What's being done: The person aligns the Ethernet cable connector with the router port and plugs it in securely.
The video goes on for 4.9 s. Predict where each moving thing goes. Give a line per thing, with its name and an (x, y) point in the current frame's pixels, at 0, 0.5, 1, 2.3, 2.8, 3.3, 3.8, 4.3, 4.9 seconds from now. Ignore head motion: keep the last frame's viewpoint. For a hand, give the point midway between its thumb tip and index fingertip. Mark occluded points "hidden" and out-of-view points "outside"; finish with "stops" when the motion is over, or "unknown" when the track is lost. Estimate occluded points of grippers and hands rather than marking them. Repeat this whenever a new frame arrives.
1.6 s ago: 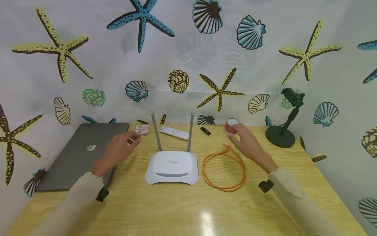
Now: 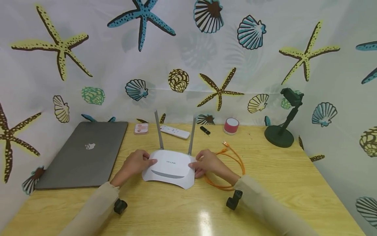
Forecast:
left hand: (150, 157) (152, 152) (155, 147) (163, 143) (165, 144) (165, 143) (166, 158) (173, 188) (167, 184)
right hand: (188, 161) (184, 161) (182, 165) (176, 177) (178, 177) (181, 178) (195, 154) (178, 132) (170, 140)

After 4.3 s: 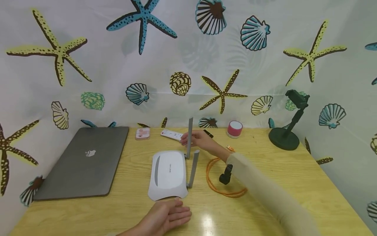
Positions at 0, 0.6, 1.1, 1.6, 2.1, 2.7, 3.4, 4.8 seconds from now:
white router with two antennas: (168, 174) (168, 173) (168, 171) (169, 167) (172, 163) stops
left hand: (177, 196) (171, 191) (165, 187) (157, 180) (148, 167) (151, 161) (152, 156) (156, 151)
right hand: (180, 137) (173, 144) (177, 147) (182, 151) (187, 158) (187, 158) (187, 164) (226, 142)

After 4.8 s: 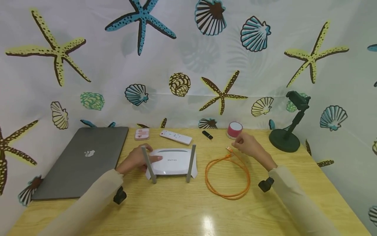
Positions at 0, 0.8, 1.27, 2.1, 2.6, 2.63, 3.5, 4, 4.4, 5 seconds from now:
orange Ethernet cable: (227, 177) (227, 193) (223, 209) (215, 215) (213, 221) (213, 221) (177, 221) (161, 222) (157, 220) (154, 215)
left hand: (155, 152) (153, 153) (152, 159) (154, 156) stops
right hand: (226, 143) (217, 158) (209, 171) (198, 175) (190, 181) (189, 181) (175, 181) (166, 181) (164, 178) (161, 171)

